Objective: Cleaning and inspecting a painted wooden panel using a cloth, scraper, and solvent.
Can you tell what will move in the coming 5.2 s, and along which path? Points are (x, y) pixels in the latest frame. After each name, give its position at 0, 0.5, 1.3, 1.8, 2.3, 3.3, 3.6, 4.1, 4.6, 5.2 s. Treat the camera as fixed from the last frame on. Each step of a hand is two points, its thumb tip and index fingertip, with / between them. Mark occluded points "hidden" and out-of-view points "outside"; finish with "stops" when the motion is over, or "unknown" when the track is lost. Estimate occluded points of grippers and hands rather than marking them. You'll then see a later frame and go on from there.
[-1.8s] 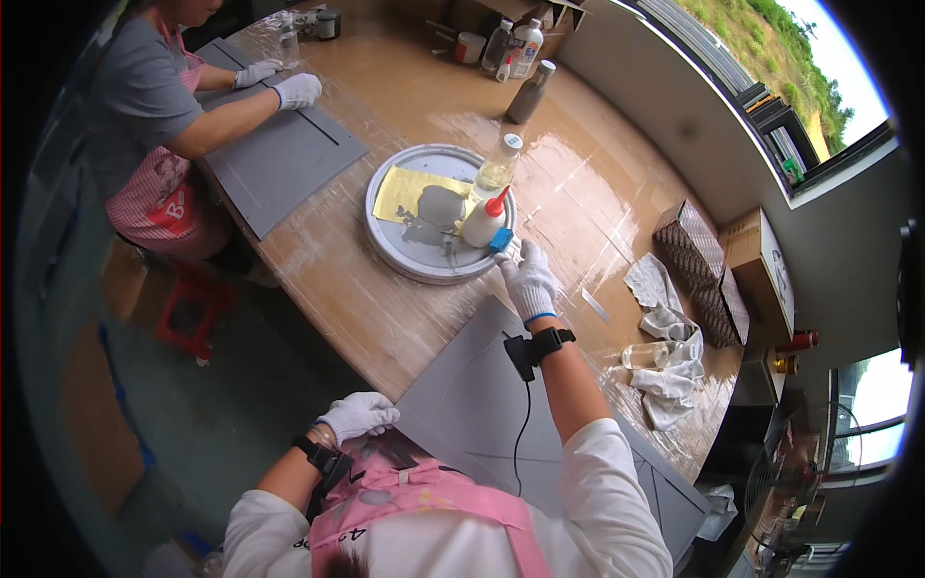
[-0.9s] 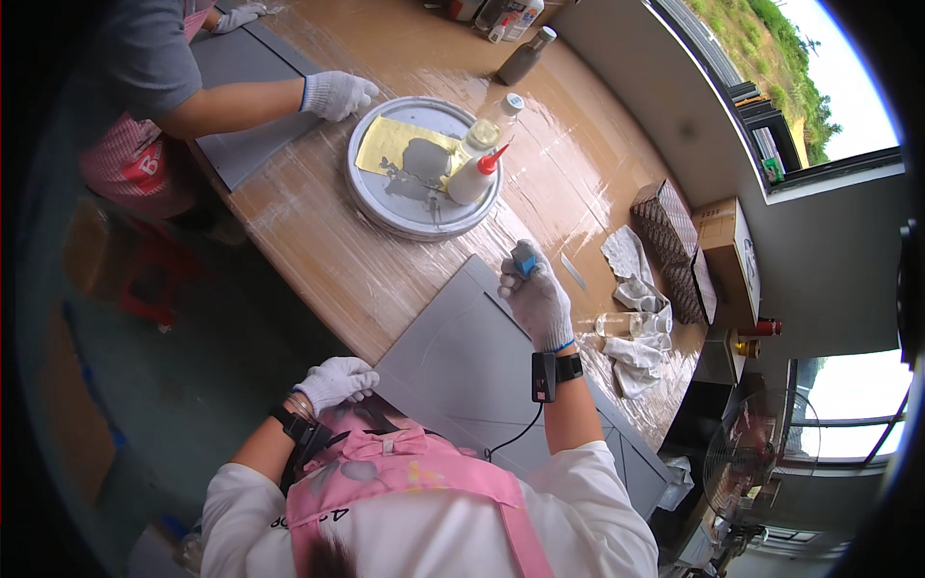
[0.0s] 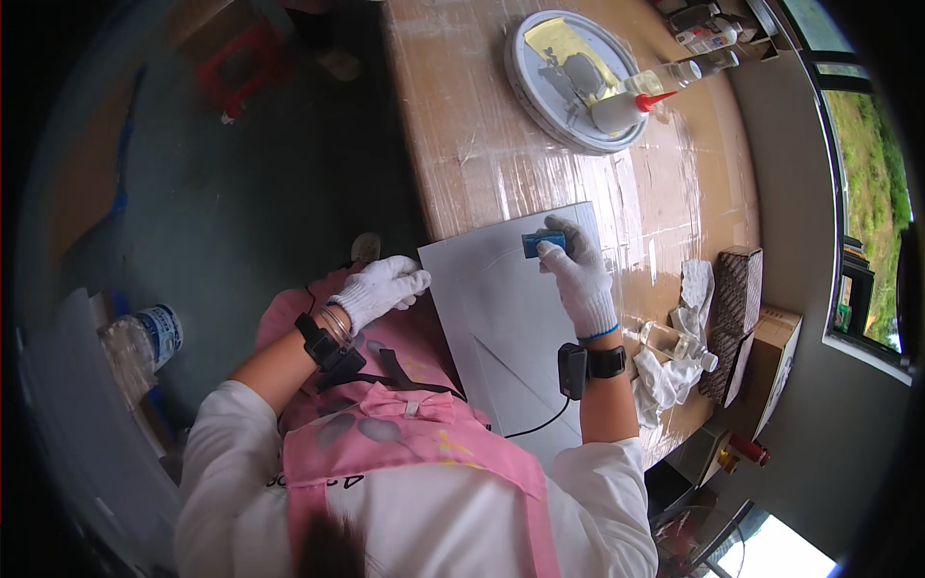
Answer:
small blue edge scraper: (543, 244) (444, 237) (413, 240) (409, 243) (430, 235) (452, 243) (511, 222) (530, 222) (556, 216) (605, 203)
long gray painted wooden panel: (538, 410) (522, 380) (492, 358) (490, 359) (495, 362) (496, 372) (506, 366) (513, 355) (529, 349) (549, 361)
left hand: (427, 275)/(419, 279) (453, 296)/(451, 297) (456, 292)/(450, 302) (456, 291)/(449, 302) (456, 291)/(452, 303) (454, 294)/(450, 302) (448, 297)/(455, 293) (443, 297)/(445, 301) stops
right hand: (543, 248)/(547, 221) (457, 248)/(433, 205) (426, 243)/(394, 230) (421, 239)/(392, 232) (453, 237)/(413, 213) (475, 251)/(448, 211) (517, 239)/(501, 199) (544, 233)/(531, 194) (571, 225)/(564, 191) (610, 212)/(606, 184)

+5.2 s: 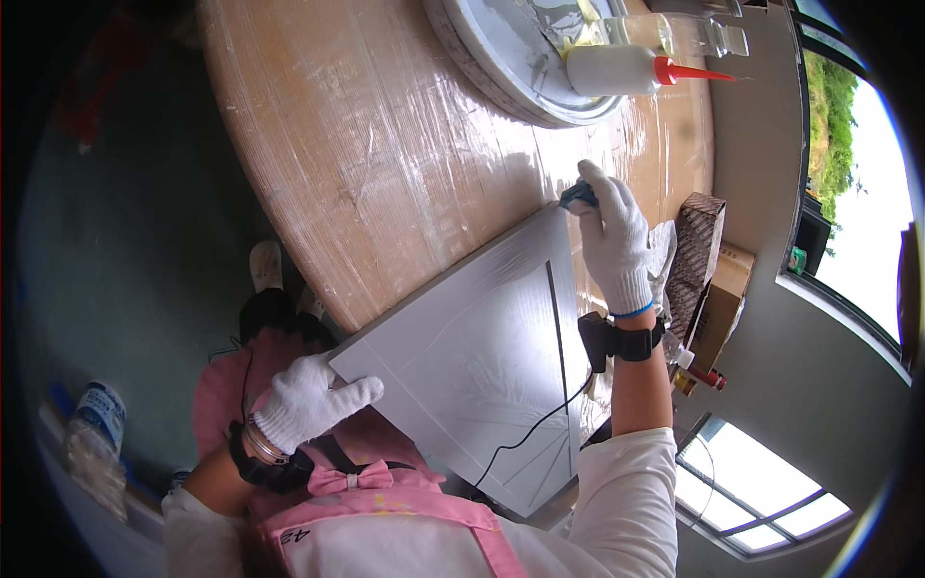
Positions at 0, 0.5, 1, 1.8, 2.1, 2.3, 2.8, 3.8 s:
small blue edge scraper: (578, 197) (611, 189) (605, 189) (586, 218) (557, 204) (565, 234) (578, 313) (575, 387)
long gray painted wooden panel: (528, 429) (541, 416) (560, 415) (558, 414) (561, 414) (565, 417) (578, 437) (548, 451)
left hand: (380, 384)/(372, 370) (392, 406)/(384, 392) (397, 420)/(391, 398) (348, 386)/(348, 374) (353, 382)/(348, 379) (342, 381)/(335, 378) (332, 375)/(326, 370) (250, 301)/(254, 284)
right hand: (584, 207)/(580, 170) (624, 182)/(609, 164) (618, 182)/(596, 162) (592, 221)/(597, 192) (558, 213)/(570, 182) (563, 233)/(573, 205) (574, 312)/(587, 291) (572, 388)/(588, 377)

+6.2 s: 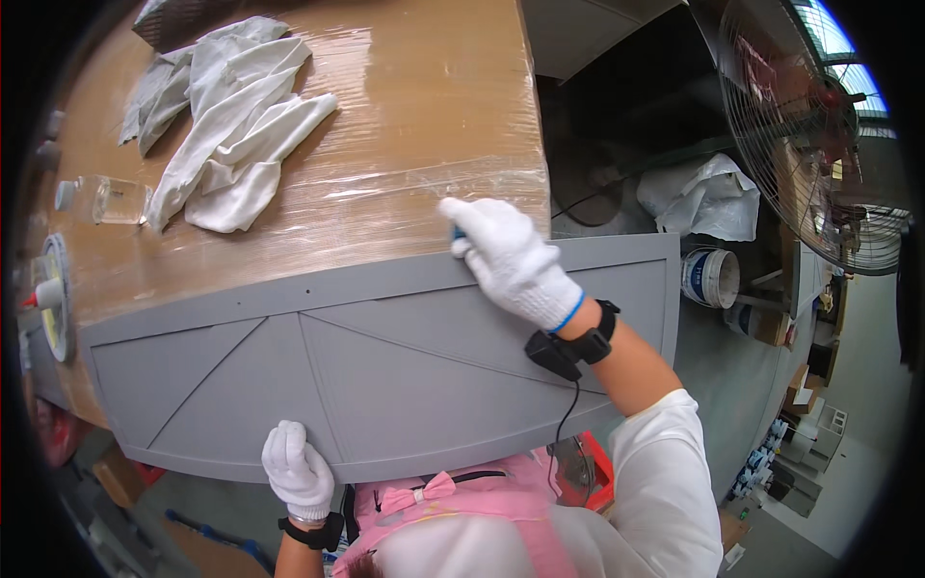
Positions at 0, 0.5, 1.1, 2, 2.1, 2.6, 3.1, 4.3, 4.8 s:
small blue edge scraper: (458, 236) (568, 223) (635, 218) (662, 224) (665, 224) (680, 246) (682, 285) (664, 394) (656, 385)
left hand: (309, 447)/(294, 427) (356, 428)/(328, 396) (334, 427)/(314, 396) unknown
right hand: (484, 239)/(460, 207) (586, 229)/(578, 204) (645, 220)/(637, 197) (672, 219)/(662, 208) (675, 219)/(668, 208) (683, 246)/(686, 227) (683, 288)/(687, 269) (671, 396)/(672, 382) (663, 389)/(663, 376)

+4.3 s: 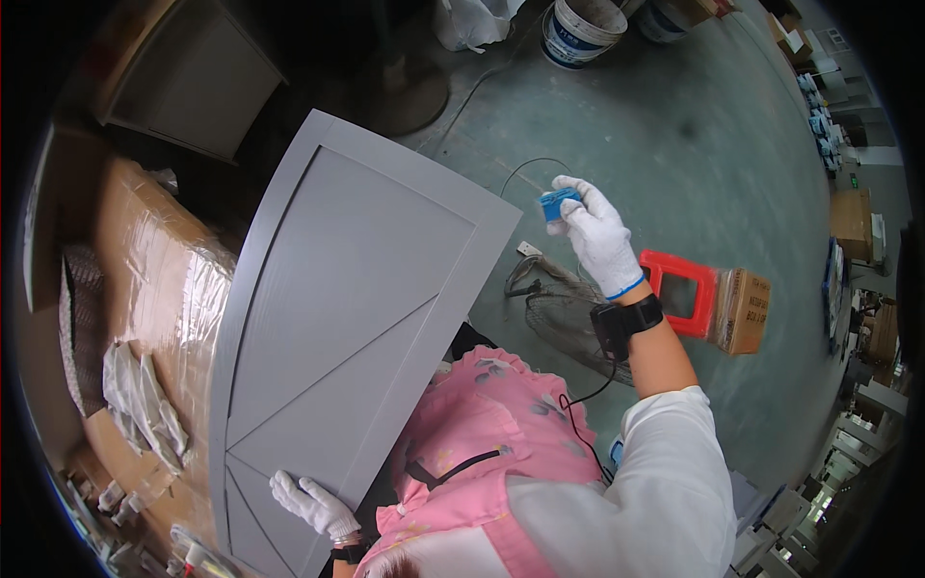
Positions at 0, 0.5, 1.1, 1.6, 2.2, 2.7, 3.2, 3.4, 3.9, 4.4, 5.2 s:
small blue edge scraper: (559, 205) (540, 206) (550, 220) (451, 218) (270, 231) (237, 284) (238, 294) (238, 295) (260, 261) (277, 250) (435, 268)
right hand: (566, 201)/(556, 182) (550, 203)/(541, 188) (565, 216)/(556, 200) (406, 217)/(380, 200) (279, 219)/(265, 215) (240, 273)/(232, 279) (241, 283)/(234, 287) (241, 283)/(235, 289) (269, 247)/(254, 241) (282, 233)/(266, 237) (447, 262)/(428, 254)

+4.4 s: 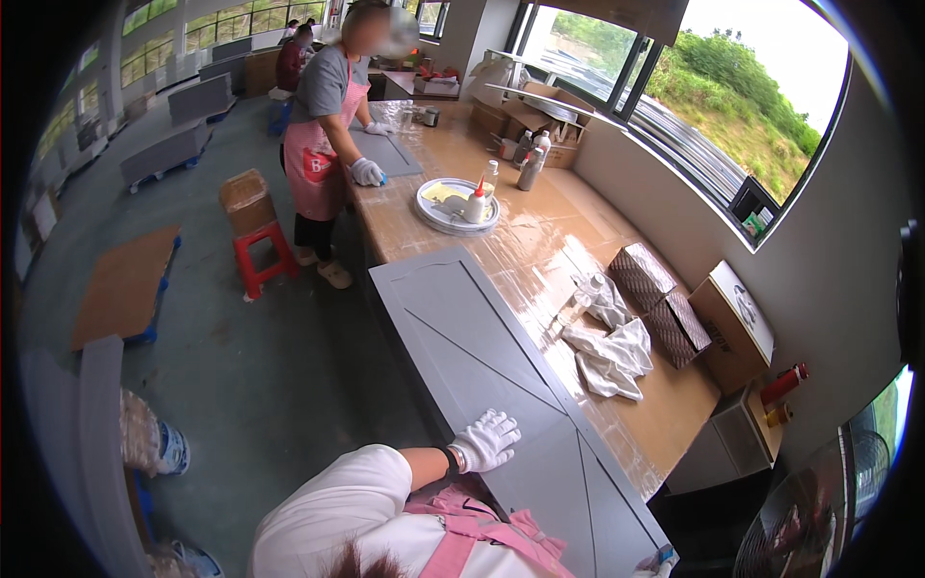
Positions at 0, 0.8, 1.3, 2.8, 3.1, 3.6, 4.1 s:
small blue edge scraper: (665, 553) outside outside outside outside outside outside
left hand: (510, 453)/(516, 431) (509, 452)/(517, 432) (495, 435)/(506, 419) (488, 428)/(500, 416) stops
right hand: (671, 561)/(671, 551) outside outside outside outside outside outside

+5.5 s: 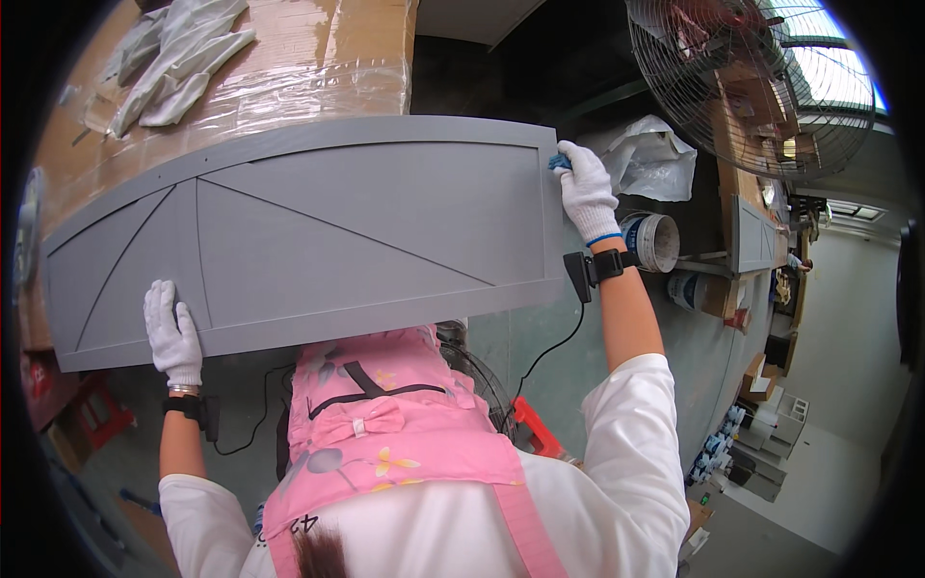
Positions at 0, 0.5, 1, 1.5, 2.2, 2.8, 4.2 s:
small blue edge scraper: (559, 163) (548, 147) (549, 147) (547, 159) (574, 310) (528, 316) (355, 345)
right hand: (563, 168)/(561, 147) (555, 147)/(550, 129) (556, 144)/(549, 126) (554, 160)/(546, 143) (571, 309)/(585, 301) (523, 319)/(543, 312) (341, 344)/(360, 342)

